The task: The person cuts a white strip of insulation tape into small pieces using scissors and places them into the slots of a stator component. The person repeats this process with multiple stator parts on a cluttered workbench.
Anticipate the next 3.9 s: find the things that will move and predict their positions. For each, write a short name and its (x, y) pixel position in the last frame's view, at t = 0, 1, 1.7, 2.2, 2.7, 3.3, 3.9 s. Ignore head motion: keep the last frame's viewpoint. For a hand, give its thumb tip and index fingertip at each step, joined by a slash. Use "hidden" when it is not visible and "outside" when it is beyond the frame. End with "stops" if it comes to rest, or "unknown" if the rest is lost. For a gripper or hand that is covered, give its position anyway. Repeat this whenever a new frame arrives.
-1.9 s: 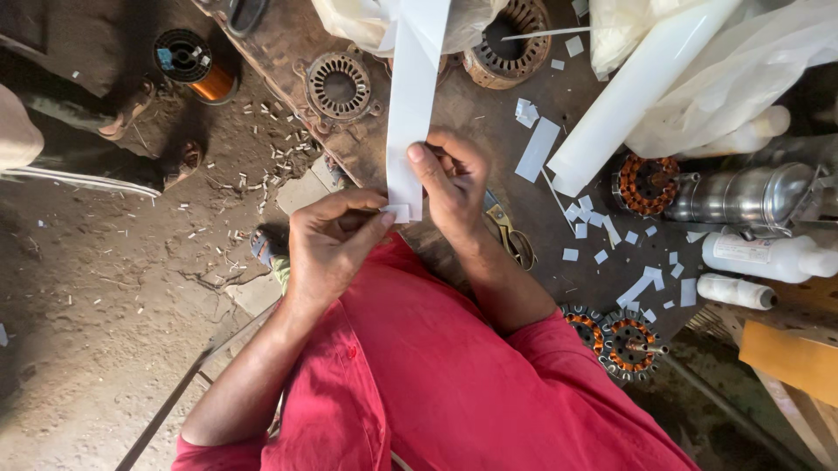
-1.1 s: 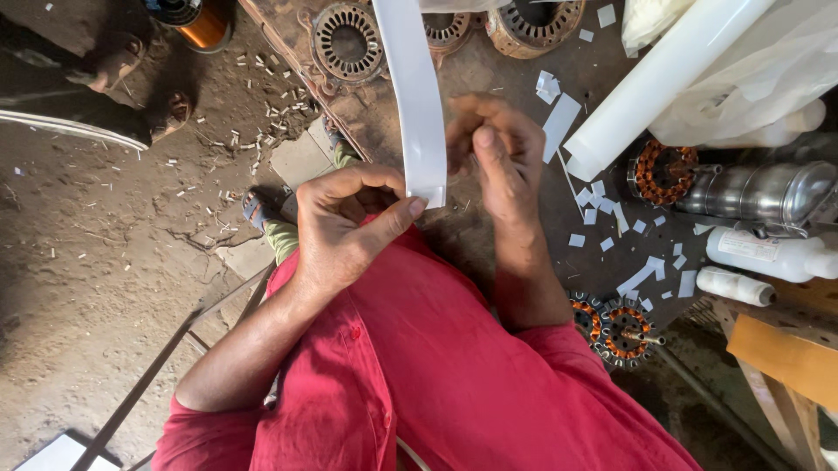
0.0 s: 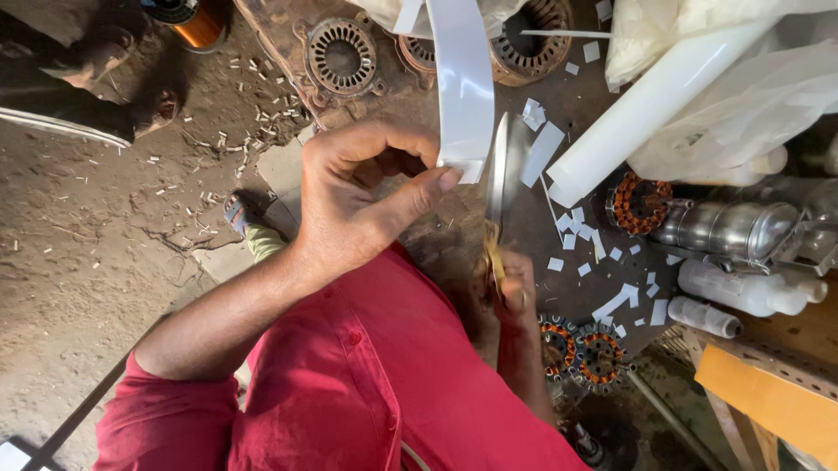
long white insulation strip: (463, 79) (489, 83) (487, 91) (483, 108) (469, 83) (477, 57) (516, 60)
brass-handled scissors: (494, 229) (463, 232) (458, 236) (462, 224) (450, 223) (450, 223) (456, 230)
small white insulation piece: (462, 170) (473, 173) (474, 161) (435, 178) hidden hidden hidden
left hand: (448, 181)/(444, 161) (459, 183)/(449, 177) (461, 167)/(453, 159) (436, 178)/(440, 167) (434, 157)/(456, 116) (449, 160)/(451, 135) (484, 131)/(471, 118)
right hand: (513, 289)/(480, 276) (459, 312)/(453, 251) (423, 279)/(441, 268) (437, 263)/(445, 262) (438, 268)/(441, 270) (433, 272)/(440, 273) (427, 273)/(438, 264)

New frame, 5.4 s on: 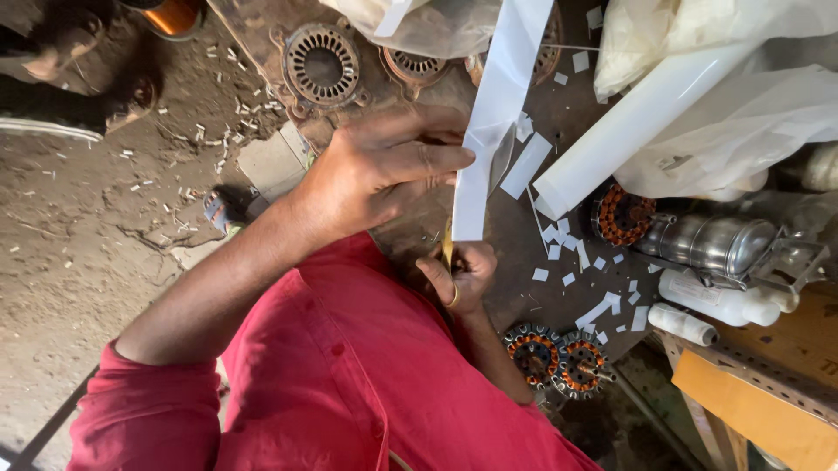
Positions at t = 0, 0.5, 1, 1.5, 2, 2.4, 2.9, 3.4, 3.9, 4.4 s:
long white insulation strip: (498, 105) (496, 41) (534, 62) (530, 74) (526, 78) (530, 83) (524, 79) (482, 58) (524, 86) (514, 86)
brass-handled scissors: (449, 241) (446, 220) (452, 225) (456, 226) (458, 227) (464, 225) (457, 231) (444, 227) (457, 226) (455, 227)
left hand: (447, 176)/(466, 154) (469, 136)/(459, 107) (472, 168)/(466, 131) (471, 180)/(463, 143) (468, 180)/(462, 145) (469, 193)/(465, 158) (468, 201)/(454, 189) (469, 145)/(452, 84) (479, 170)/(475, 113) (474, 175)/(466, 119)
right hand: (422, 258)/(435, 258) (414, 260)/(428, 262) (433, 271)/(433, 247) (422, 261)/(441, 263) (426, 260)/(442, 262) (432, 252)/(449, 260) (430, 246)/(448, 259) (418, 263)/(428, 265) (435, 270)/(440, 256) (433, 265)/(438, 252)

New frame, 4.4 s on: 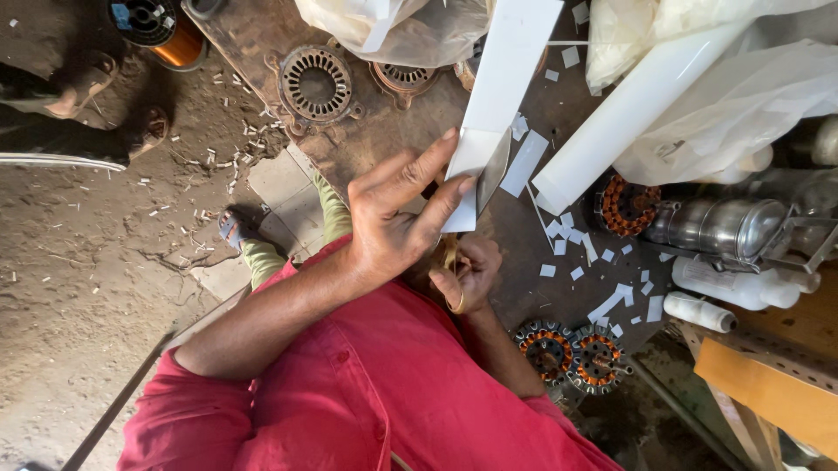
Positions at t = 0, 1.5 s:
long white insulation strip: (494, 98) (446, 134)
left hand: (465, 185)/(450, 133) (445, 149)/(433, 95)

